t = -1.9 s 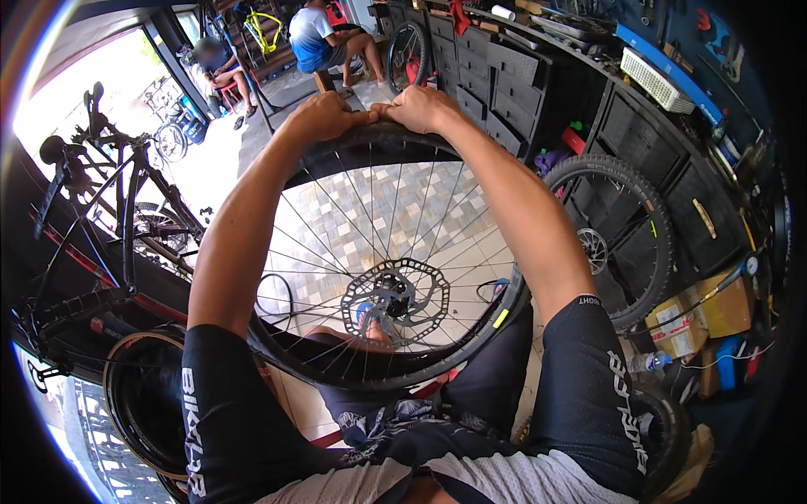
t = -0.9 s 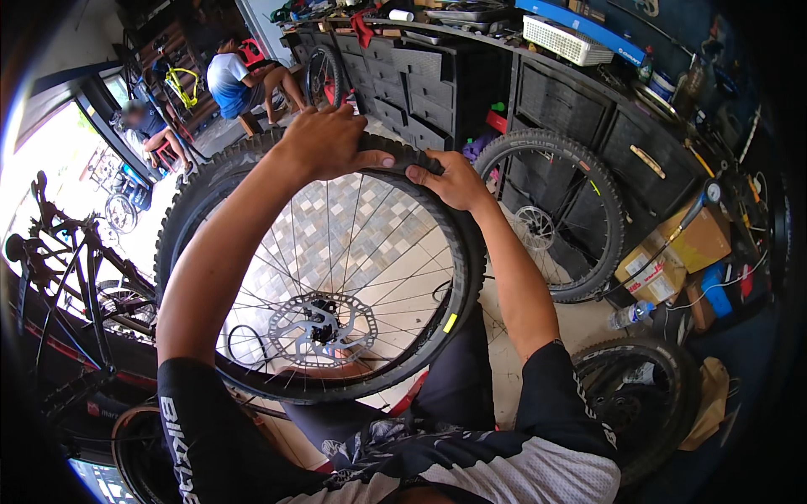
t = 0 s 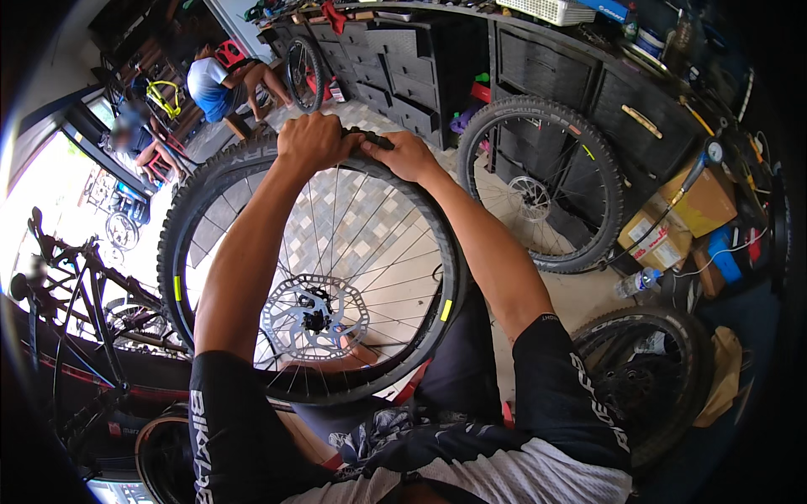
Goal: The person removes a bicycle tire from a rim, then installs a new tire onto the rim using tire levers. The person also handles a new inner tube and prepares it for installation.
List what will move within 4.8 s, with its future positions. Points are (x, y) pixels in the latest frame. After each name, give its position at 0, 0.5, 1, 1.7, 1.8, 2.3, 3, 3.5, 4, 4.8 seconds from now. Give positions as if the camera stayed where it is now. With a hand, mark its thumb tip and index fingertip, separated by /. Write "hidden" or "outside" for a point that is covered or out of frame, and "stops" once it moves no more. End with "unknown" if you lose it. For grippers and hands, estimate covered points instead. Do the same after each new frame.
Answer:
bicycle wheel with knobby black tire and disc rotor: (313, 265) (316, 271) (329, 244) (323, 251) (321, 249) (322, 254) (306, 238) (354, 174) (442, 170) (311, 224)
left hand: (358, 139)/(327, 141) (355, 145)/(325, 131) (186, 163)/(184, 156) (196, 164)/(197, 166) (195, 160)/(193, 159) (204, 148)/(203, 149) (205, 145)/(191, 116) (259, 301)/(234, 267) (315, 318)/(250, 255) (287, 376)/(276, 360)
right hand: (360, 147)/(375, 153) (350, 152)/(359, 151) (394, 138)/(406, 132) (661, 93)/(660, 88) (660, 95)/(665, 90) unknown

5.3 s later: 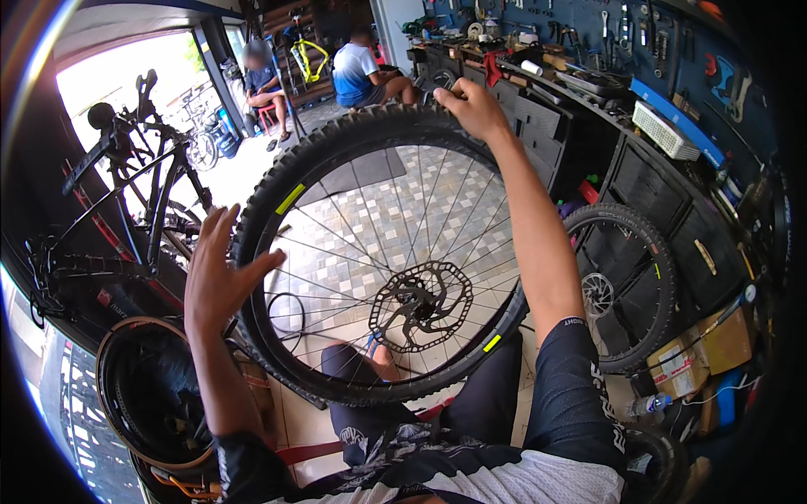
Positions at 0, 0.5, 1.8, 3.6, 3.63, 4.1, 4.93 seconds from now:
bicycle wheel with knobby black tire and disc rotor: (385, 256) (409, 249) (399, 259) (390, 261) (390, 261) (387, 254) (406, 259)
black tire lever: (454, 91) (533, 73) (478, 201) (436, 170) (436, 169) (434, 166) (491, 126)
left hand: (275, 257)/(230, 208) (447, 147)/(419, 118) (418, 149)/(390, 131) (408, 155)/(385, 133) (407, 156)/(385, 133) (397, 153)/(378, 129) (434, 140)/(404, 132)
right hand: (435, 95)/(451, 102) (527, 74)/(529, 86) (470, 207)/(480, 191) (431, 175)/(439, 160) (431, 175)/(439, 161) (426, 164)/(436, 147) (478, 149)/(472, 137)

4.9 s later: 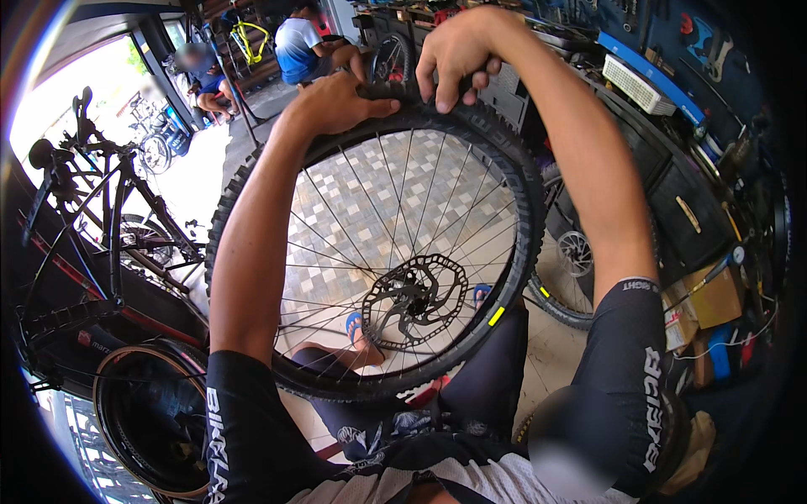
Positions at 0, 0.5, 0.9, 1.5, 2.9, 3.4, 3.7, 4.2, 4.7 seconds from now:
bicycle wheel with knobby black tire and disc rotor: (376, 246) (379, 247) (383, 246) (383, 245) (370, 252) (372, 248) (376, 246) (379, 248) (396, 239)
black tire lever: (459, 88) (425, 135) (411, 146) (400, 149) (418, 121) (477, 97) (436, 126) (407, 171) (412, 175)
left hand: (392, 109)/(357, 104) (411, 117)/(386, 93) (393, 128)/(378, 92) (390, 127)/(361, 91) (407, 124)/(367, 94) (417, 119)/(386, 72) (418, 128)/(412, 82) (394, 138)/(381, 95) (398, 141)/(381, 103)
right hand: (447, 115)/(437, 102) (422, 151)/(435, 125) (400, 145)/(421, 145) (389, 146)/(401, 156) (422, 134)/(432, 128) (447, 104)/(466, 100) (432, 135)/(452, 131) (399, 157)/(397, 155) (414, 151)/(395, 161)

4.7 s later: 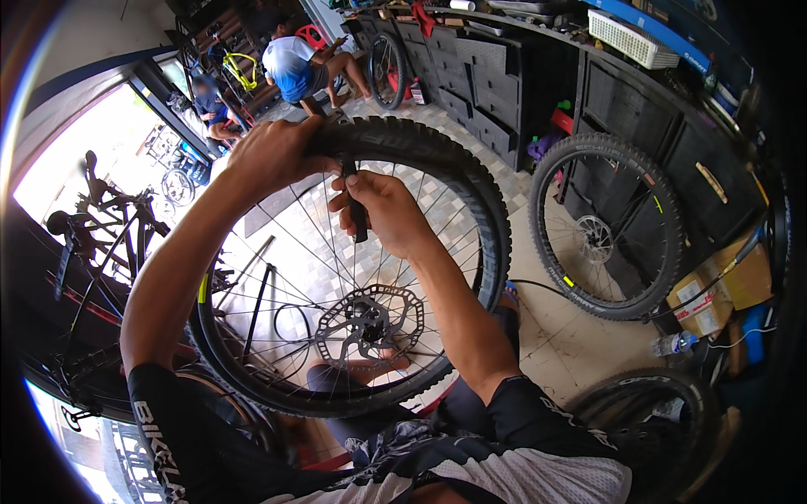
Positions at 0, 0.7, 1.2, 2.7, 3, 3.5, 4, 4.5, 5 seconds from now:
bicycle wheel with knobby black tire and disc rotor: (349, 267) (351, 266) (340, 273) (323, 285) (316, 287) (308, 267) (392, 271) (417, 284) (431, 279)
black tire lever: (356, 202) (344, 206) (354, 199) (456, 83) (466, 92) (397, 69) (344, 282) hidden hidden
left hand: (334, 170)/(312, 135) (345, 171)/(300, 146) (346, 172)/(297, 144) (348, 171)/(333, 89) (343, 172)/(313, 109) (285, 173)/(248, 113) (323, 275)/(301, 248) (382, 282)/(370, 253) (411, 265)/(393, 255)
right hand: (351, 177)/(336, 191) (358, 183)/(342, 184) (363, 183)/(359, 177) (361, 65)/(397, 81) (466, 78)/(467, 71) (439, 142)/(448, 113) (379, 259)/(385, 220) (394, 272)/(400, 248) (416, 258)/(434, 240)

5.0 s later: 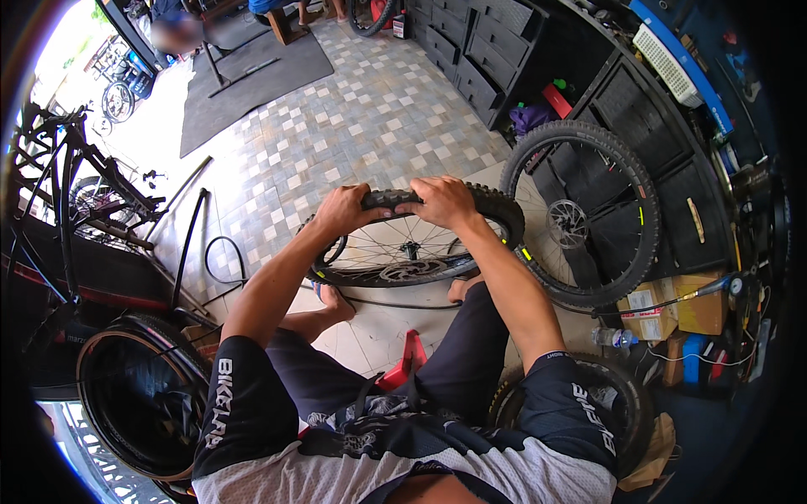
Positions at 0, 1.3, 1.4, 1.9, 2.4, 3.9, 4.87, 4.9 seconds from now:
bicycle wheel with knobby black tire and disc rotor: (410, 237) (342, 216) (331, 212) (335, 208) (333, 216) (348, 173) (385, 149) (384, 149)
left hand: (389, 217)/(364, 201) (323, 207)/(323, 164) (318, 203)/(326, 166) (326, 201)/(299, 200) (326, 211)/(278, 193) (319, 138)/(305, 113) (362, 165)/(350, 137) (363, 165)/(350, 137)
right hand: (398, 210)/(420, 193) (407, 217)/(412, 160) (399, 228)/(405, 181) (353, 246)/(383, 217) (304, 313)/(317, 269) (582, 137)/(584, 128) (649, 50)/(666, 61) (651, 52)/(667, 62)

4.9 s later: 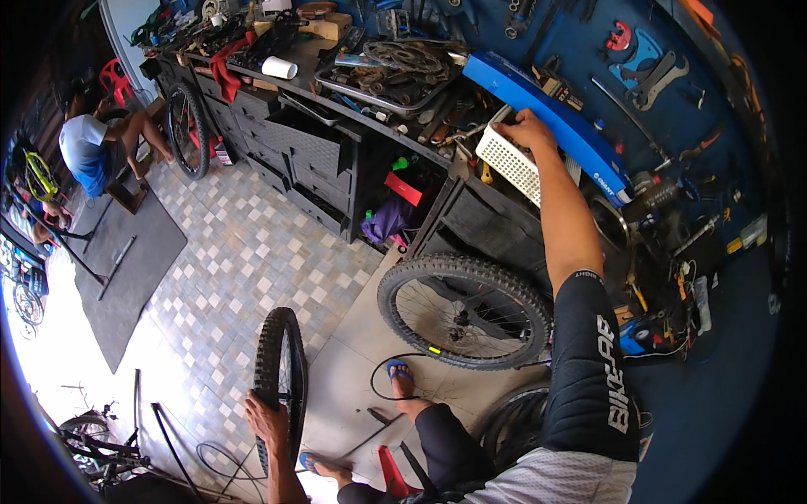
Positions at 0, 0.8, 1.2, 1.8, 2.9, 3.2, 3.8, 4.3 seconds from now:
bicycle wheel with knobby black tire and disc rotor: (280, 391) (263, 400) (275, 432) (309, 470) (299, 479) stops
Maxxis 27.5 inner tube box: hidden (455, 242) (377, 441) outside outside outside outside outside
left hand: (274, 407)/(250, 392) (243, 400)/(222, 387) (256, 428)/(230, 424) (289, 474)/(265, 474) outside/(338, 492) outside/(357, 486) outside/(374, 493) outside/(368, 502)
right hand: (498, 126)/(519, 119) (472, 276)/(467, 233) (392, 455)/(383, 427) outside/(398, 496) outside/(352, 491) outside/(375, 503) outside outside

